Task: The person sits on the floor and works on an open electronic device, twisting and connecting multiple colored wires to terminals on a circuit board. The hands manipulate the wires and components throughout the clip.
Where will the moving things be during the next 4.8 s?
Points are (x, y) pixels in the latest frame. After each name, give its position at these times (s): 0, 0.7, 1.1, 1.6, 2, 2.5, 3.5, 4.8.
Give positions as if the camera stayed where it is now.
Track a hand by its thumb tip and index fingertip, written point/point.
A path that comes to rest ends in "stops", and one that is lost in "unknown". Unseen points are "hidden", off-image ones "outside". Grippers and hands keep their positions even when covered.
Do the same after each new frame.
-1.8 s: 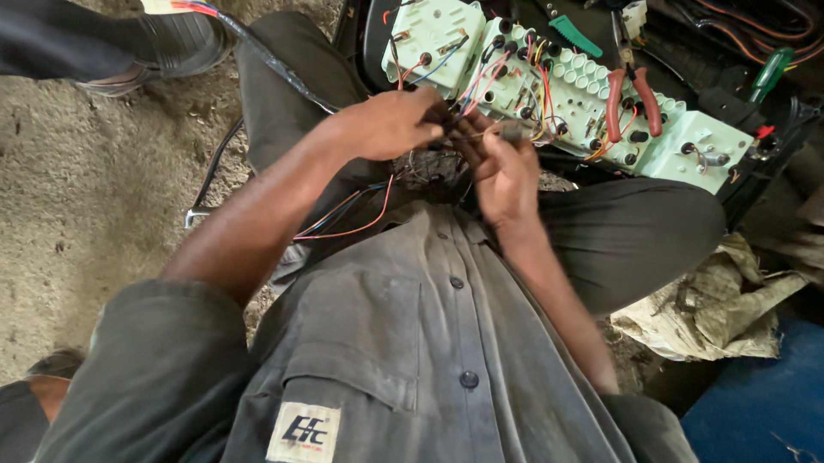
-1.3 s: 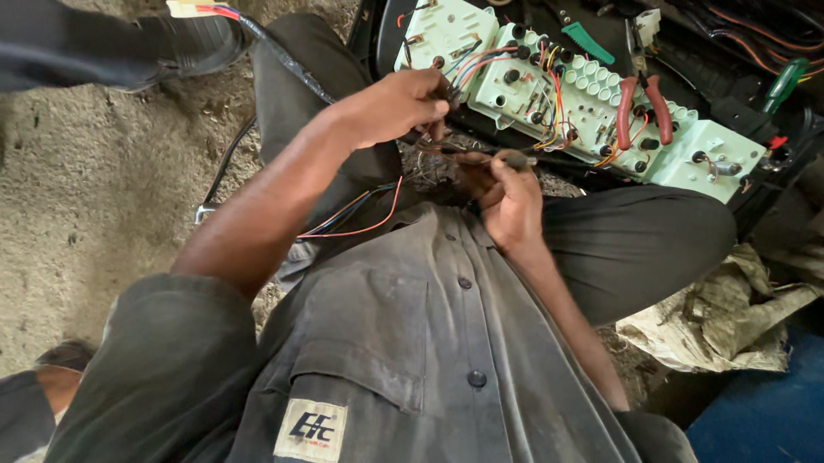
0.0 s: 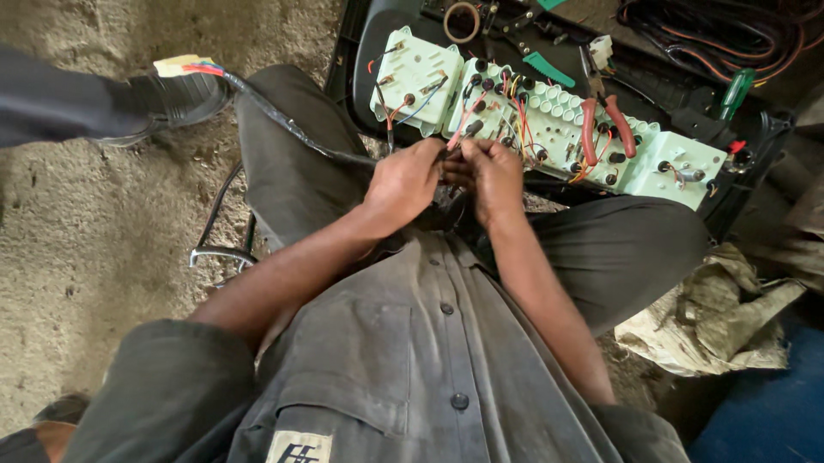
black-wrapped wiring harness with cream connector: (350, 158) (354, 158) (356, 156) (360, 153) (360, 162) (356, 149) (336, 143) (343, 149)
left hand: (436, 164)/(439, 151) (447, 161)/(434, 141) (446, 163)/(438, 149) (454, 153)/(444, 144) (450, 161)/(447, 147) (431, 164)/(436, 153) (409, 169)/(406, 163) (406, 180)/(404, 172)
right hand: (468, 146)/(467, 144) (471, 134)/(474, 118) (476, 134)/(480, 117) (490, 131)/(490, 124) (490, 134)/(492, 134) (494, 127)/(494, 117) (460, 189)/(463, 164) (462, 183)/(465, 165)

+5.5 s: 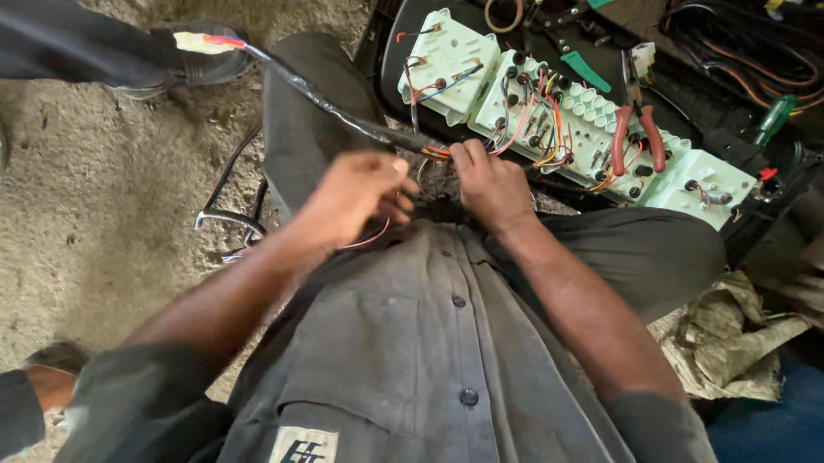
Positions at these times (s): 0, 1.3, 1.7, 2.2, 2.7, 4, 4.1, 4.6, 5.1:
black-wrapped wiring harness with cream connector: (384, 135) (328, 116) (380, 139) (384, 135) (383, 134) (397, 126) stops
roll of black electrical tape: (503, 13) (505, 5) (577, 211) hidden hidden (467, 163) (470, 151) (461, 118) (449, 165)
left hand: (401, 157)/(404, 162) (513, 20)/outside (511, 238)/(540, 182) (403, 458)/(462, 452) (429, 458)/(495, 406) (470, 183)/(472, 176) (471, 171)/(473, 162) (463, 127)/(469, 141) (456, 177)/(455, 181)
right hand: (466, 168)/(458, 149) (450, 163)/(440, 143) (448, 157)/(452, 143) (457, 155)/(456, 145) (464, 156)/(466, 141) (479, 152)/(480, 136) (481, 157)/(480, 136) (470, 138)/(482, 132) (469, 151)/(461, 138)

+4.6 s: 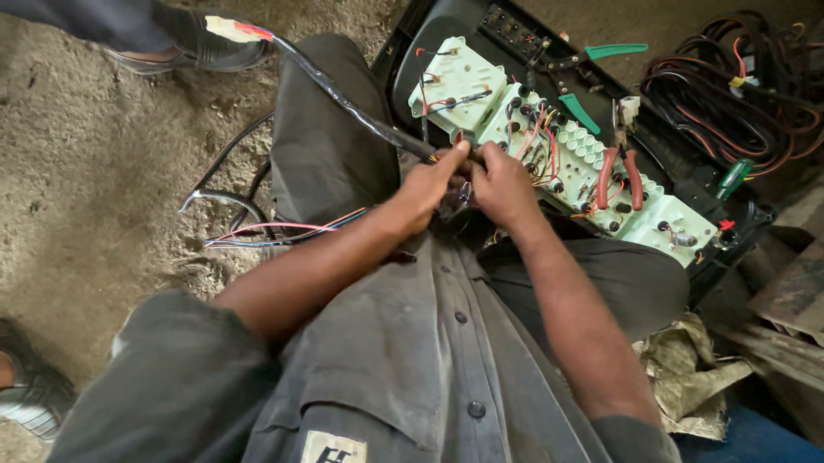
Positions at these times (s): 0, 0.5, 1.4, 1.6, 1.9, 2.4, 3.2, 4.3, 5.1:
roll of black electrical tape: (463, 141) (446, 184) (452, 185) (453, 186) (455, 186) (462, 148) (461, 152) (420, 178) hidden
left hand: (463, 151)/(466, 164) (450, 196)/(448, 200) (443, 180)/(451, 154) (446, 189)/(447, 177) (457, 198)/(449, 190) (453, 169)/(445, 180) (450, 173)/(450, 167) (436, 184)/(429, 183) (433, 174)/(429, 182)
right hand: (468, 161)/(480, 158) (467, 173)/(460, 160) (467, 178)/(467, 159) (464, 175)/(465, 160) (473, 176)/(465, 157) (465, 172)/(473, 172) (466, 180)/(468, 176) (452, 171)/(453, 161) (456, 176)/(451, 165)

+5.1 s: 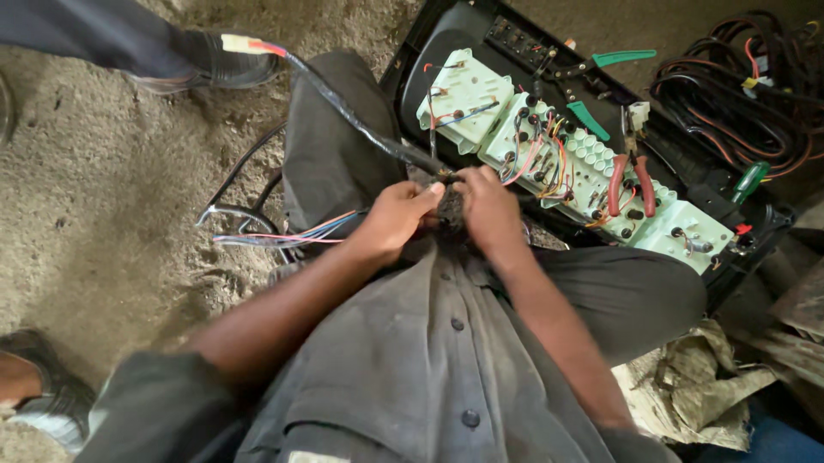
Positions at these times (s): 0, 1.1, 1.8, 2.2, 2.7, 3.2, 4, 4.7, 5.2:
black-wrapped wiring harness with cream connector: (404, 153) (367, 135) (366, 139) (401, 159) (402, 161) (400, 156) (389, 150) (391, 151) (395, 166)
roll of black electrical tape: hidden (454, 157) (447, 167) (440, 201) (423, 201) (449, 162) (442, 155) (454, 154) (428, 208)
left hand: (443, 185)/(440, 192) (433, 169)/(421, 162) (434, 169)/(427, 160) (442, 198)/(433, 184) (427, 182)/(431, 195) (445, 156)/(440, 172) (435, 168)/(429, 172) (445, 150)/(455, 150) (436, 189)/(441, 188)
right hand: (467, 186)/(461, 176) (449, 168)/(458, 185) (452, 175)/(460, 155) (449, 185)/(451, 170) (459, 190)/(449, 176) (458, 193)/(454, 181) (448, 187)/(440, 177) (440, 171)/(449, 191) (443, 168)/(440, 191)

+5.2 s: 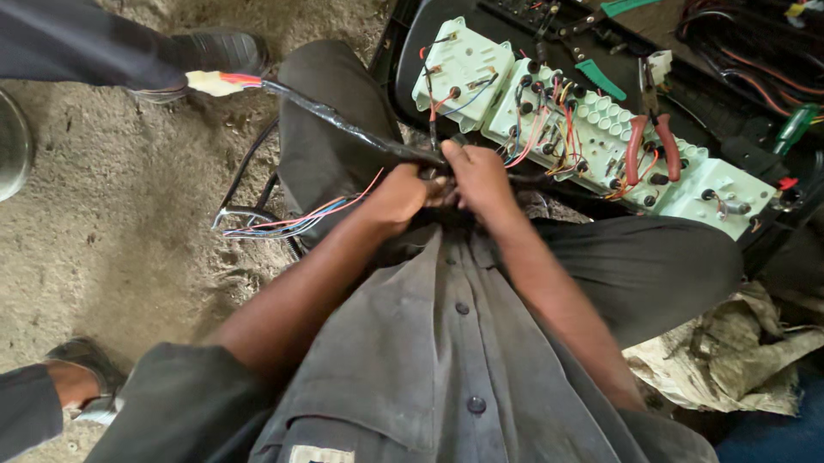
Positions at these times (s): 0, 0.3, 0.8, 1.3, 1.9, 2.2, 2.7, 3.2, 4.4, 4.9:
black-wrapped wiring harness with cream connector: (399, 150) (399, 140) (386, 126) (356, 129) (356, 135) (361, 142) (347, 137) (396, 148) (392, 147) (370, 118)
roll of black electrical tape: (438, 190) (439, 175) (441, 144) (453, 146) (453, 144) (440, 130) hidden hidden (423, 178) (439, 115)
left hand: (443, 169)/(450, 167) (436, 177)/(421, 169) (447, 169)/(423, 168) (448, 144)/(433, 122) (453, 145)/(425, 123) (445, 132)/(427, 121) (429, 125)/(423, 113) (409, 123)/(422, 117) (433, 177)/(429, 187) (446, 133)/(423, 117)
right hand: (448, 147)/(448, 171) (444, 168)/(445, 170) (450, 172)/(446, 165) (445, 177)/(444, 162) (446, 177)/(444, 160) (440, 154)/(445, 165) (438, 147)/(443, 141) (431, 157)/(430, 145) (436, 163)/(435, 140) (440, 146)/(437, 136)

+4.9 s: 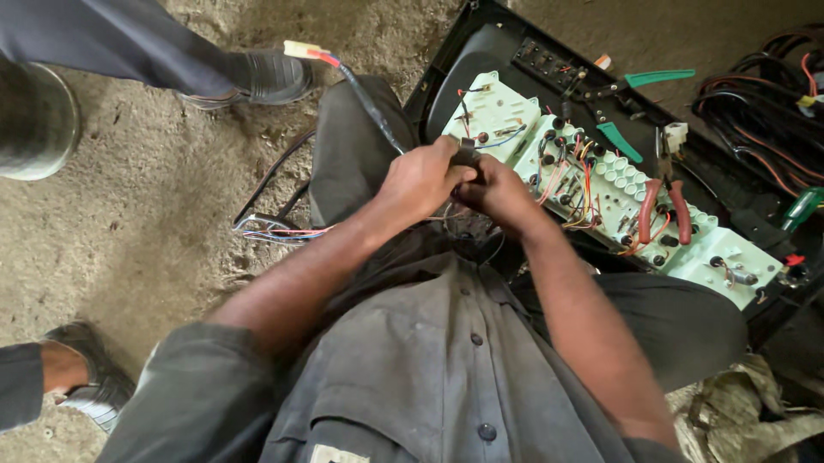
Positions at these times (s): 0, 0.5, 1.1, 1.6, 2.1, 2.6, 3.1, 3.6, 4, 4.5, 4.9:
black-wrapped wiring harness with cream connector: (398, 148) (381, 162) (375, 169) (420, 187) (380, 171) (414, 183) (416, 184) (411, 185) (401, 167) (416, 186) (411, 179)
roll of black electrical tape: (465, 154) (459, 165) (444, 160) (451, 157) (445, 184) (453, 212) (449, 216) (461, 216) (477, 190) (484, 195) (490, 200)
left hand: (469, 172)/(449, 154) (456, 190)/(440, 178) (446, 176)/(433, 170) (449, 179)/(432, 172) (445, 193)/(433, 195) (467, 221)/(445, 216) (458, 225)/(443, 231) (469, 227)/(446, 226) (485, 171)/(471, 166) (452, 216)/(446, 216) (479, 216)/(483, 206)
right hand: (461, 183)/(458, 173) (468, 182)/(461, 173) (464, 183)/(457, 175) (462, 177)/(464, 166) (451, 198)/(460, 171) (464, 204)/(459, 166) (467, 207)/(470, 181) (471, 211)/(467, 202) (466, 208)/(482, 191) (472, 217)/(471, 198) (472, 229)/(477, 213)

